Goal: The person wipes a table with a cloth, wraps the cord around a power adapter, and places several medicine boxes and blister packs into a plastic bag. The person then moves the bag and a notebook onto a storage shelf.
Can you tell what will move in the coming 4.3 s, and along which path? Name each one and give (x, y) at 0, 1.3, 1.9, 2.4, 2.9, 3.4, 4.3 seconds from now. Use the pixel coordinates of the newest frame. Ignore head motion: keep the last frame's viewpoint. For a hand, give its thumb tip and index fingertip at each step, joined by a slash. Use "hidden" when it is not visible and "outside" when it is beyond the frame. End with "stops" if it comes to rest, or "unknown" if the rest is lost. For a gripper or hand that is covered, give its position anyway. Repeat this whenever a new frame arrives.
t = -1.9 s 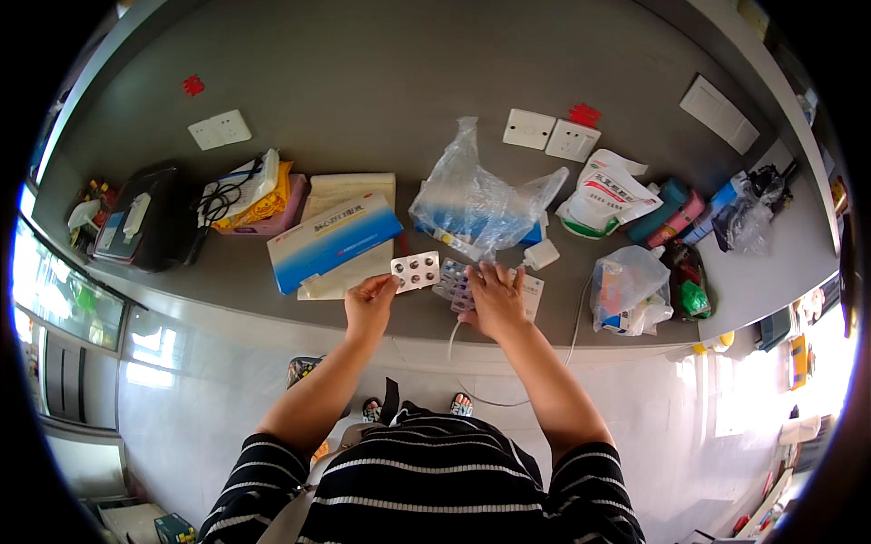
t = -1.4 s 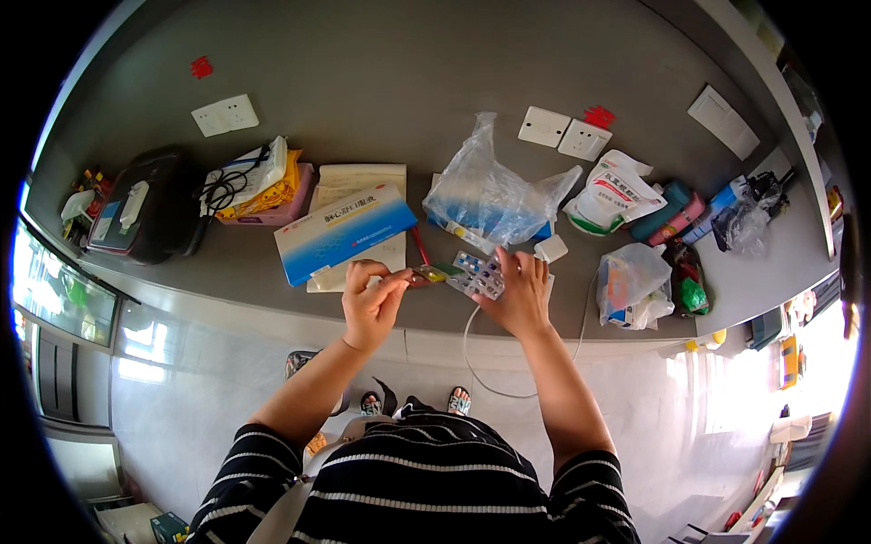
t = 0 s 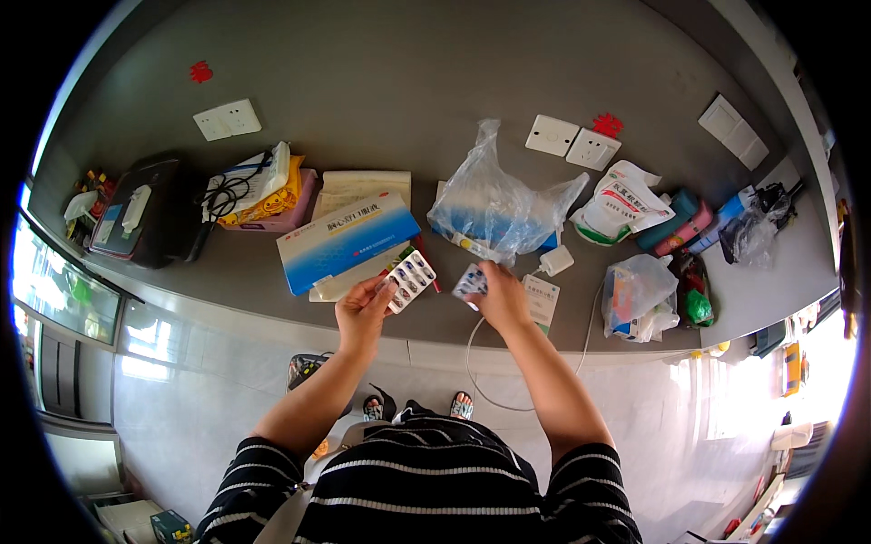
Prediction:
white and green blister packs: (410, 279) (525, 271) (488, 212) hidden hidden hidden hidden
silver blister pack with blue pills: (471, 284) (541, 285) (516, 222) (494, 260) (472, 297) (472, 297) hidden
clear plastic bag: (499, 204) (509, 206) (474, 253) (485, 265) (465, 286) (460, 290) (477, 311)
left hand: (390, 287)/(387, 277) (497, 166)/(489, 145) (443, 296)/(439, 250) (442, 308)/(447, 265) (412, 283)/(368, 228) (406, 332)/(391, 266) (484, 275)/(493, 260)
right hand: (470, 294)/(482, 267) (539, 287)/(535, 273) (511, 237)/(506, 222) (512, 270)/(512, 251) (517, 333)/(542, 304) (490, 358)/(523, 294) (489, 276)/(482, 268)

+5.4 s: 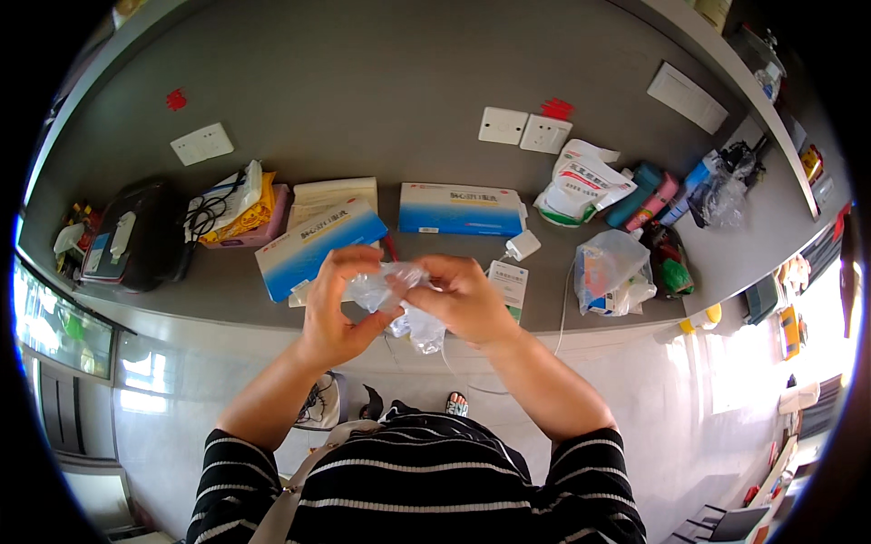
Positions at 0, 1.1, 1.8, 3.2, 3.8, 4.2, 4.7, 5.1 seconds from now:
clear plastic bag: (404, 306) (428, 257) (407, 335) (410, 330) (412, 316) (421, 296) (380, 281) (329, 223)
left hand: (396, 305)/(389, 280) (351, 221)/(353, 224) (429, 290)/(429, 273) (415, 303)/(417, 297) (396, 290)/(397, 286) (412, 307)/(408, 282) (361, 271)/(367, 256) (321, 235)/(328, 219)
right hand: (402, 289)/(394, 285) (505, 262)/(509, 272) (417, 295)/(422, 301) (440, 299)/(439, 282) (449, 292)/(452, 290) (435, 294)/(435, 291) (439, 297)/(441, 276) (454, 304)/(455, 295)

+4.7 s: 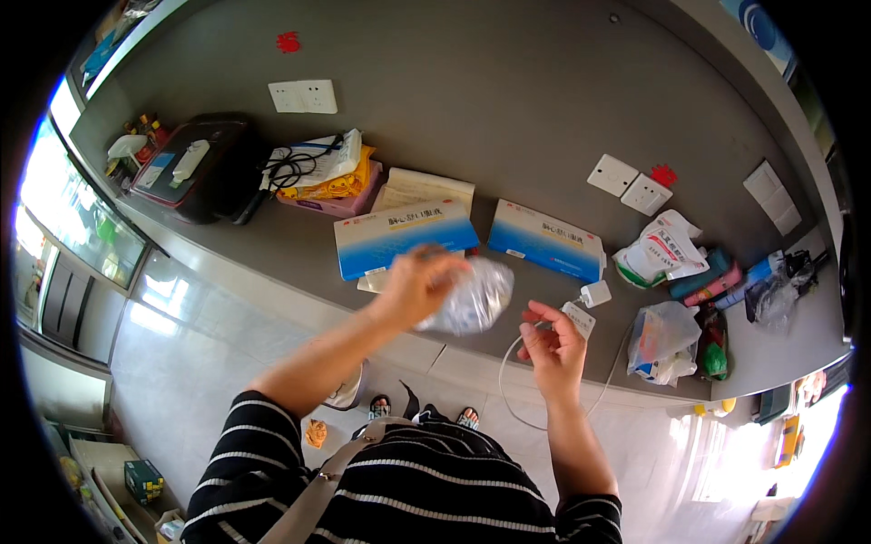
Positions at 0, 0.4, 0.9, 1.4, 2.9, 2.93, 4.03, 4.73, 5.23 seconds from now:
clear plastic bag: (470, 295) (421, 217) stops
small white and green medicine box: (576, 324) (576, 324) (573, 331) (632, 330) (669, 387) (672, 389) (683, 360) (671, 374) (684, 389)
left hand: (452, 279)/(464, 267) (409, 227)/(421, 214) (537, 335)/(538, 315) (595, 351)/(605, 329) (608, 387)/(645, 358) (611, 388)/(647, 358) (623, 352)/(648, 321) (614, 390)/(648, 350) (631, 400)/(668, 369)
right hand: (522, 327)/(529, 307) (529, 336)/(531, 327) (543, 349)/(587, 329) (580, 354)/(635, 326) (661, 396)/(664, 384) (666, 396)/(670, 382) (669, 380)/(685, 364) (665, 375)/(671, 364) (682, 387)/(679, 379)

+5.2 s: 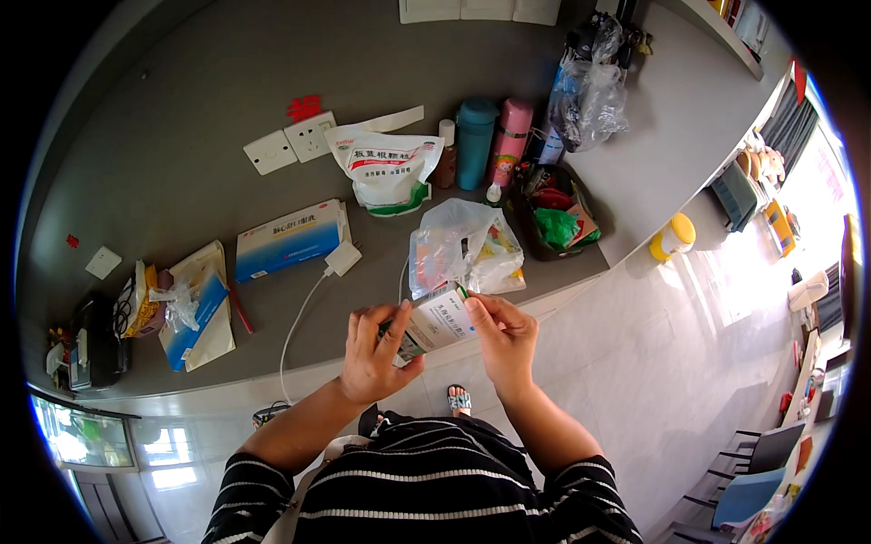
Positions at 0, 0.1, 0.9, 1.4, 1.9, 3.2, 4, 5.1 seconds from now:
small white and green medicine box: (433, 321) (432, 323) (541, 252) (426, 255) (407, 291) hidden hidden (388, 308)
white plastic bag with medicine boxes: (463, 248) (463, 248) (458, 248) (434, 255) (392, 285) (388, 293) stops
yellow and green medicine packets: (505, 272) (505, 272) (505, 272) (505, 272) (488, 246) (337, 287) (366, 277) (464, 251)
left hand: (413, 354)/(408, 303) (415, 354)/(410, 302) (435, 232)/(430, 225) (387, 239)/(385, 235) (321, 263)/(316, 264) (366, 317)/(349, 242) (346, 291)/(343, 224) (368, 299)/(354, 265)
right hand: (470, 306)/(469, 295) (464, 313)/(470, 293) (564, 258)/(585, 240) (444, 291)/(435, 268) (475, 273)/(498, 252) (363, 301)/(364, 274) (382, 304)/(389, 280) (499, 268)/(493, 264)

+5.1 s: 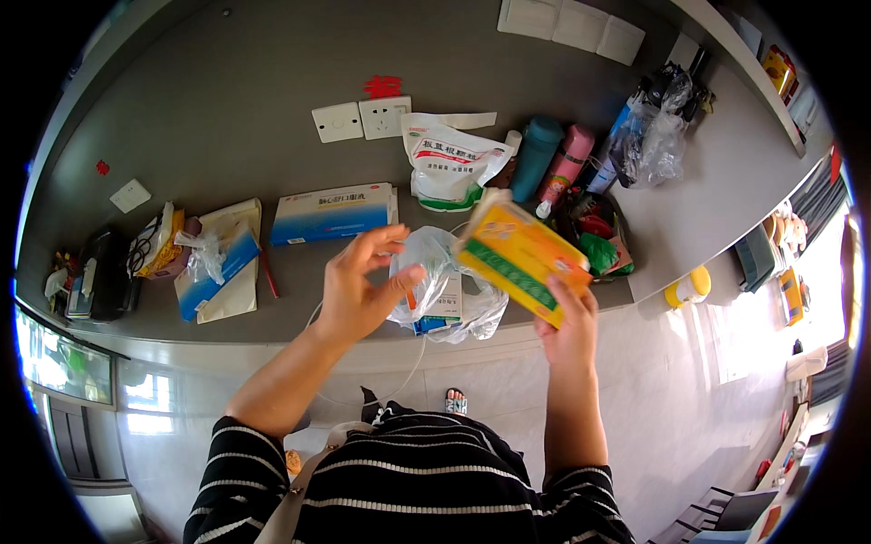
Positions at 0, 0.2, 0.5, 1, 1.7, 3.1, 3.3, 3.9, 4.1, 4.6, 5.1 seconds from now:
white plastic bag with medicine boxes: (444, 286) (444, 286) (445, 275) (454, 276) (462, 255) (445, 305) (448, 300) (433, 306) (427, 287) (417, 318) (397, 343)
yellow and green medicine packets: (524, 258) (529, 300) (459, 277) (468, 286) (466, 258) hidden hidden hidden hidden hidden hidden
left hand: (427, 285)/(417, 250) (415, 320)/(409, 287) (419, 280)/(409, 271) (397, 203)/(402, 214) (383, 180)/(394, 181) (449, 292)/(448, 253) (444, 291)/(445, 260) (425, 260)/(429, 259) (377, 233)/(383, 236) (433, 295)/(433, 286) (399, 304)/(399, 291)
right hand: (552, 281)/(545, 276) (557, 313)/(550, 310) (467, 294)/(452, 295) (525, 316)/(526, 309) (565, 261)/(558, 252) (451, 284)/(445, 276) (465, 273)/(457, 268) (470, 288)/(465, 279) (484, 294)/(492, 292) (431, 295)/(432, 284) (397, 292)/(409, 279)

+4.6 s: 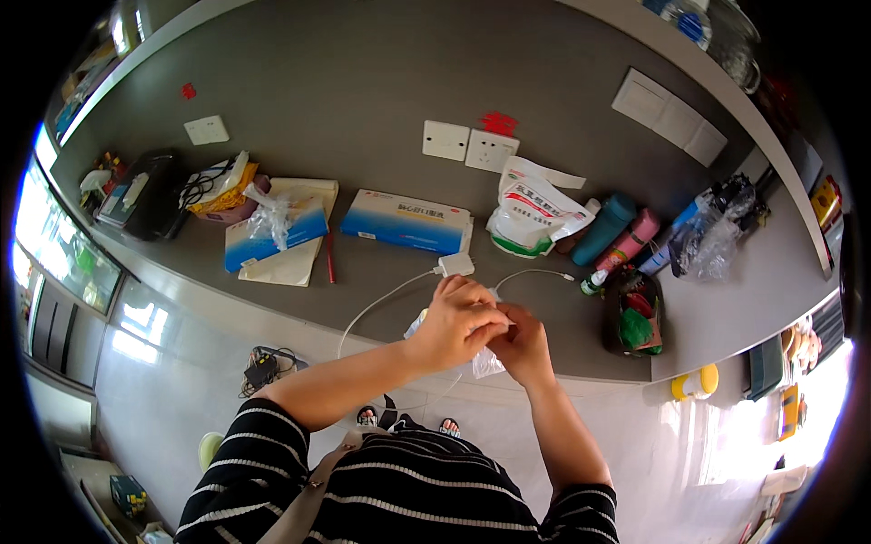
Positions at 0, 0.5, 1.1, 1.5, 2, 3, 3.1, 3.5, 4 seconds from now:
clear plastic bag: (271, 216) (271, 216) (271, 216) (271, 216) (271, 216) (271, 216) (271, 216) (276, 220) (367, 278)
white plastic bag with medicine boxes: (470, 343) (447, 361) (417, 368) (409, 365) (432, 325) (475, 295) stops
long blue and white medicine box: (276, 234) (276, 234) (276, 234) (276, 234) (276, 234) (287, 238) (291, 240) (287, 243) (393, 222)
left hand: (497, 326)/(500, 318) (463, 325)/(465, 314) (433, 329)/(423, 321) (422, 312)/(422, 323) (426, 285)/(425, 297) (243, 241)/(224, 233) (246, 245)/(227, 242) (243, 251)/(242, 242) (330, 208)/(333, 201)
right hand: (489, 326)/(492, 316) (468, 314)/(479, 306) (450, 329)/(443, 319) (438, 328)/(427, 317) (464, 329)/(464, 309) (370, 276)/(379, 241) (321, 264)/(330, 228) (299, 231)/(297, 222) (391, 289)/(390, 265)

